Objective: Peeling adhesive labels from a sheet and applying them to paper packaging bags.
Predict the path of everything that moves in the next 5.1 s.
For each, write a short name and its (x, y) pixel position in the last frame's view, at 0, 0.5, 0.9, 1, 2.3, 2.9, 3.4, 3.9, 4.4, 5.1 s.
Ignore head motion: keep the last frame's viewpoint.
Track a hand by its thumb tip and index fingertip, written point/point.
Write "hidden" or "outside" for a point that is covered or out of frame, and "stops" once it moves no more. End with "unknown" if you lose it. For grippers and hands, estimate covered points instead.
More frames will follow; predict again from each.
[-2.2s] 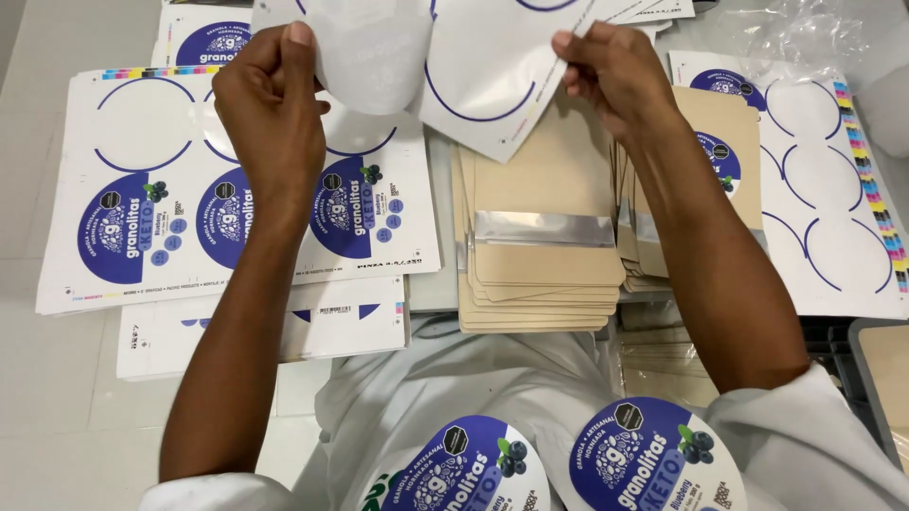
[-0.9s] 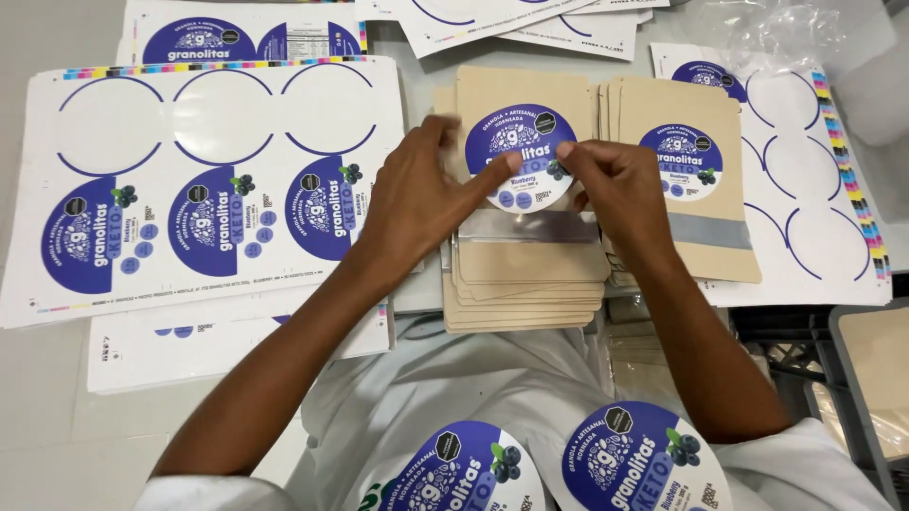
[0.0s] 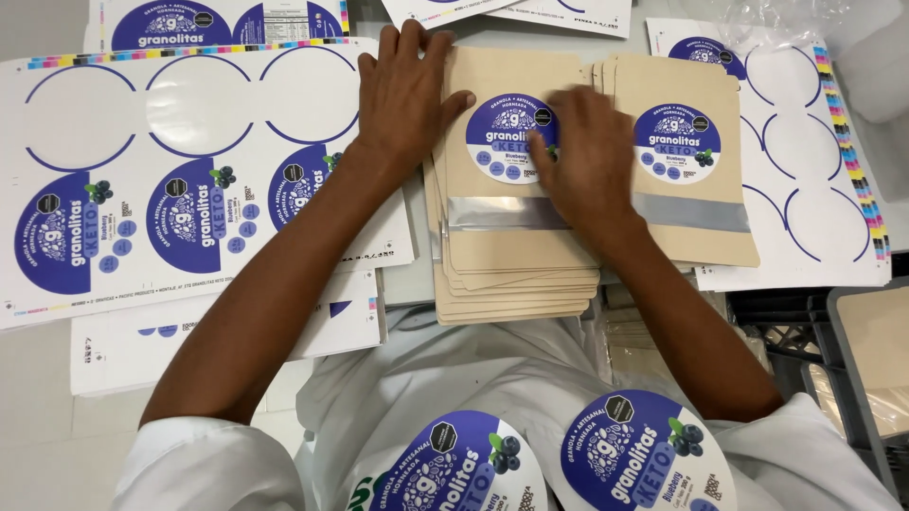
round purple granolitas label: (511, 138) (530, 130) (683, 120) (678, 126) (678, 126) (678, 126) hidden hidden hidden hidden
round purple granolitas label: (459, 477) (459, 477) (456, 477) (455, 455) (516, 140) (531, 134) (674, 132) stops
round purple granolitas label: (643, 458) (643, 458) (643, 458) (643, 458) (643, 458) (643, 458) (652, 442) (525, 158) (521, 133) (659, 133)
kraft paper bag: (517, 159) (534, 144) (686, 138) (681, 145) (681, 145) (681, 145) hidden hidden hidden hidden
kraft paper bag: hidden hidden (518, 160) (518, 160) (518, 160) (534, 149) (675, 149) stops
left hand: (471, 97)/(445, 55) (478, 52)/(463, 13) (451, 438)/(457, 420) (439, 392)/(441, 385) (468, 105)/(443, 51) (480, 49)/(466, 22) (639, 377)/(636, 371) (514, 134)/(486, 87) (486, 111)/(464, 130) (469, 97)/(447, 58)
right hand: (528, 136)/(546, 113) (583, 174)/(606, 130) (744, 138)/(755, 127) (722, 129)/(750, 110) (535, 134)/(555, 107) (582, 154)/(607, 128) (730, 139)/(744, 131) (561, 143)/(564, 159) (547, 126)/(560, 147) (488, 226)/(473, 166)

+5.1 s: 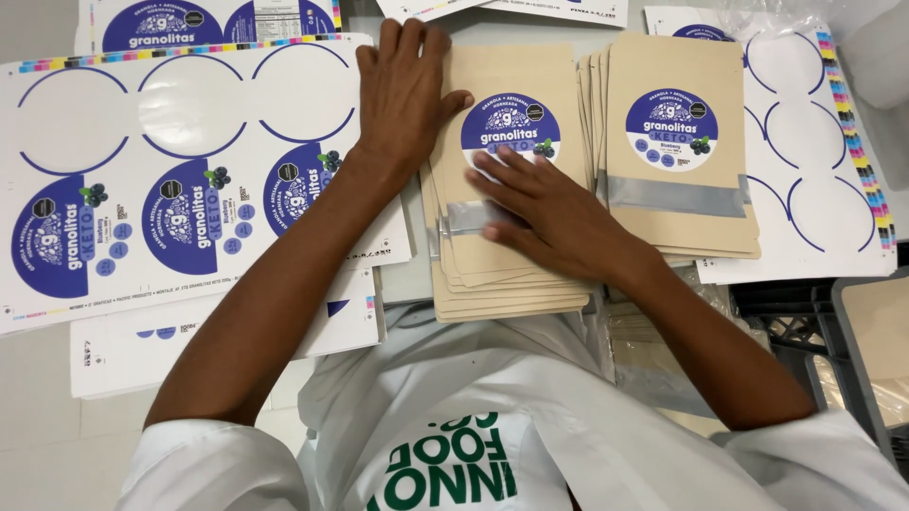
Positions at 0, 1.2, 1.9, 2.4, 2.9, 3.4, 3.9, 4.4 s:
white label backing sheet: (192, 173) (181, 179) (269, 181) (349, 144) (408, 126) (421, 143) (439, 107) (427, 127)
round purple granolitas label: (304, 189) (308, 220) (368, 174) (323, 104) (633, 454) stops
round purple granolitas label: (200, 214) (200, 214) (299, 222) (343, 208) (430, 163) (426, 175) (466, 404) (466, 472)
round purple granolitas label: (74, 236) (74, 236) (167, 252) (185, 240) (319, 209) (325, 212) (370, 192) (391, 196)
left hand: (467, 94)/(444, 55) (374, 162)/(323, 109) (422, 221)/(411, 185) (264, 110)/(298, 122) (511, 294)/(502, 238) (440, 185)/(451, 181) (392, 449)/(419, 438) (438, 223)/(418, 187)
right hand: (487, 225)/(471, 164) (460, 154)/(458, 157) (434, 194)/(419, 175) (518, 192)/(509, 185) (608, 126)/(582, 127) (475, 205)/(471, 173) (556, 159)/(549, 171) (457, 213)/(459, 232)

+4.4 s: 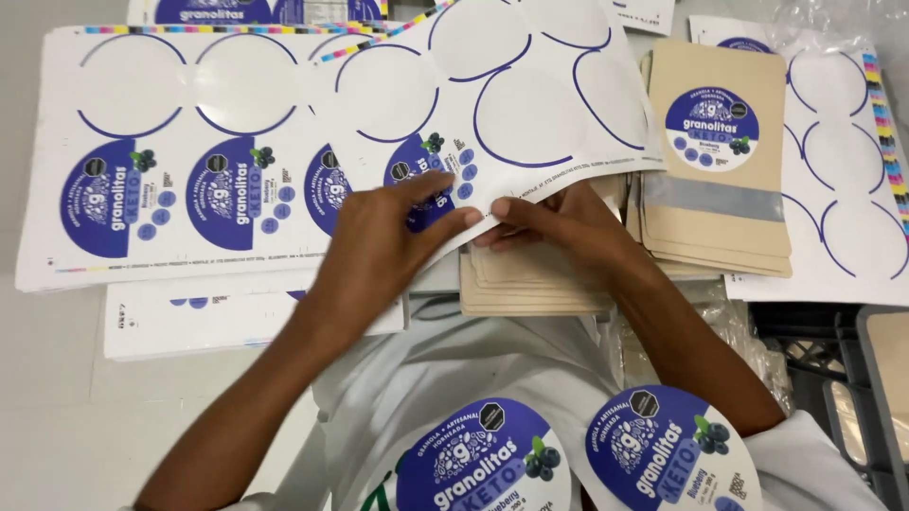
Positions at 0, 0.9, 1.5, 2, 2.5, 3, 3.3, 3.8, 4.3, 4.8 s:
white label backing sheet: (476, 114) (493, 36) outside stops
round purple granolitas label: (480, 466) (480, 466) (480, 466) (480, 466) (480, 466) (480, 466) (480, 466) (466, 395) (537, 177) (548, 135)
round purple granolitas label: (429, 182) (374, 13) (452, 48) (548, 144) (536, 137) (533, 137) (558, 125) (712, 127) stops
kraft paper bag: (533, 255) (533, 255) (533, 255) (533, 255) (533, 255) (533, 255) (559, 147) (718, 146) stops
left hand: (473, 212)/(453, 176) outside/(278, 25) (425, 100)/(418, 41) (502, 132)/(488, 150) (498, 118)/(479, 121) (479, 102)/(455, 56) (496, 79)/(472, 30) (473, 318)/(486, 309) (544, 164)/(522, 84) (507, 117)/(490, 136)
right hand: (491, 204)/(490, 225) (572, 30)/(585, 40) outside/(546, 13) (585, 117)/(576, 134) (567, 108)/(586, 126) (513, 243)/(496, 170) (610, 155)/(631, 133) (742, 130)/(760, 120) (569, 170)/(570, 182) (575, 120)/(583, 137)

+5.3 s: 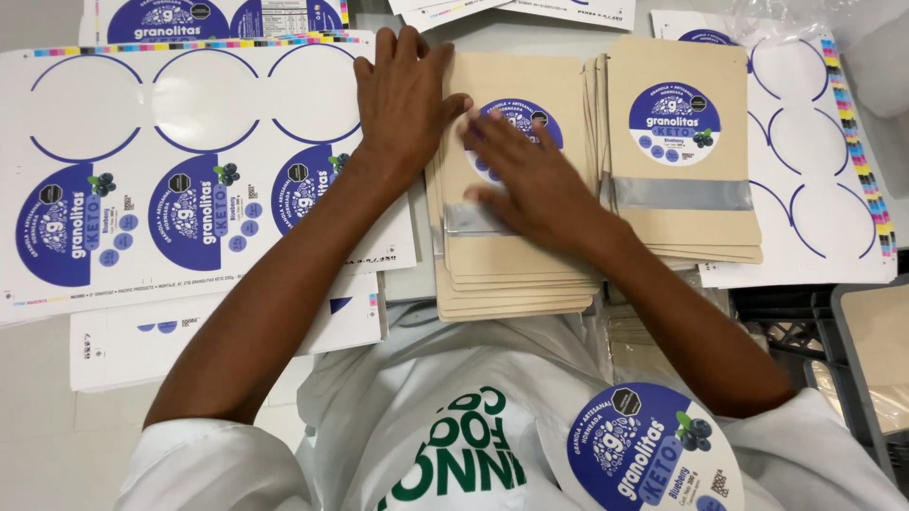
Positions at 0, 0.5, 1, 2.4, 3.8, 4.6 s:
white label backing sheet: (196, 170) (196, 170) (196, 170) (196, 170) (187, 165) (354, 133)
round purple granolitas label: (653, 453) (653, 453) (689, 386) (659, 131) stops
round purple granolitas label: (514, 139) (551, 103) (679, 114) (679, 114) hidden hidden
round purple granolitas label: (308, 192) (308, 192) (308, 192) (308, 192) (304, 196) (449, 152)
round purple granolitas label: (205, 212) (205, 212) (205, 212) (205, 212) (185, 213) (336, 172)
round purple granolitas label: (78, 224) (78, 224) (78, 224) (78, 224) (71, 225) (230, 191)
kraft paper bag: (517, 162) (553, 126) (682, 134) (682, 134) hidden hidden
left hand: (467, 101)/(445, 58) (478, 57)/(441, 22) (639, 305)/(650, 301) (469, 99)/(447, 66) (365, 120)/(316, 89) (423, 187)/(420, 148)
right hand: (474, 189)/(467, 127) (628, 149)/(634, 152) (743, 131)/(762, 121) (474, 198)/(472, 133) (369, 218)/(368, 222) (511, 187)/(496, 172)

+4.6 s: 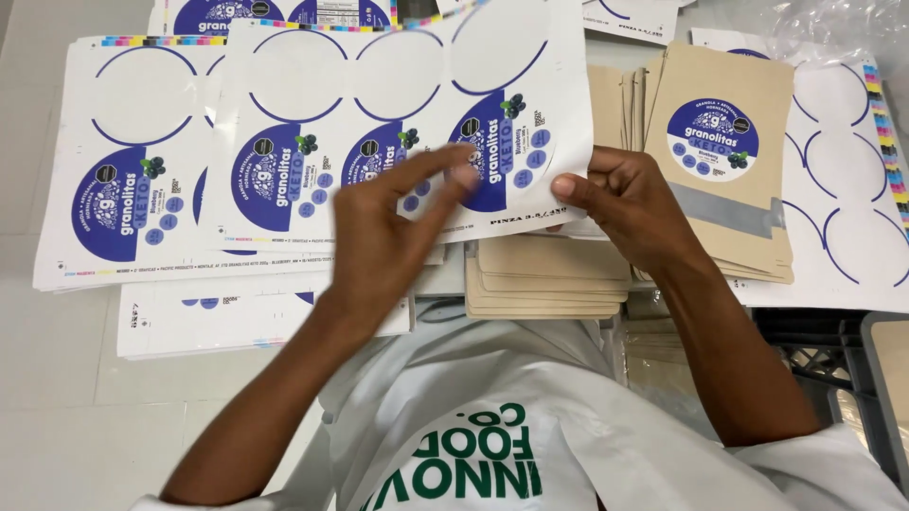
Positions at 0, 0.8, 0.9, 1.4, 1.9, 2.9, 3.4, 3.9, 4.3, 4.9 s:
white label backing sheet: (405, 128) (415, 114) (433, 128) (426, 122) (457, 146) (491, 119) (559, 81) (517, 21) (508, 8) (508, 8)
round purple granolitas label: (500, 149) (584, 140) (696, 409) (675, 448) stops
round purple granolitas label: (386, 163) (424, 158) (436, 169) (423, 162) (449, 172) (488, 463) stops
round purple granolitas label: (284, 176) (313, 179) (331, 188) (325, 181) (353, 200) (437, 189) (501, 95) outside (470, 71) (563, 150)
left hand: (470, 182)/(469, 145) (549, 238)/(554, 238) (643, 433)/(675, 432) (464, 176)/(452, 149) (479, 200)/(479, 182) (451, 221)/(430, 186) (478, 155)/(490, 152) outside/(275, 23) (432, 113)/(425, 59) (531, 120)/(504, 135)
right hand: (550, 189)/(534, 175) (583, 180)/(576, 176) (590, 178)/(581, 172) (584, 165)/(506, 173) (492, 197)/(495, 178) (520, 193)/(524, 174) (534, 159)/(531, 155) (586, 8)/(602, 17) outside/(551, 28) (598, 115)/(583, 136)

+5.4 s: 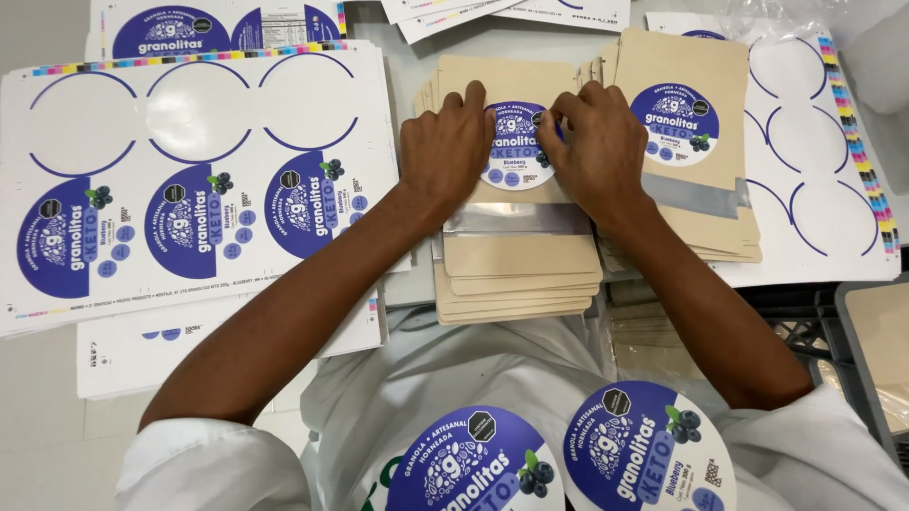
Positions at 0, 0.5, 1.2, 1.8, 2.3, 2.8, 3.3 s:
round purple granolitas label: (474, 471) (474, 471) (474, 471) (454, 270) (516, 150) (509, 146) (508, 146)
round purple granolitas label: (516, 145) (512, 145) (635, 96) (671, 123) stops
kraft paper bag: (516, 166) (516, 166) (636, 121) (674, 141) stops
left hand: (491, 110)/(472, 111) (469, 94)/(444, 67) (482, 269)/(462, 222) (459, 222)/(473, 226) (476, 118)/(456, 149) (478, 115)/(448, 101) (465, 75)/(457, 40)
right hand: (548, 112)/(557, 121) (479, 190)/(467, 129) (695, 110)/(705, 106) (559, 160)/(535, 181) (535, 128)/(543, 145) (531, 123)/(561, 129) (529, 212)/(544, 156)

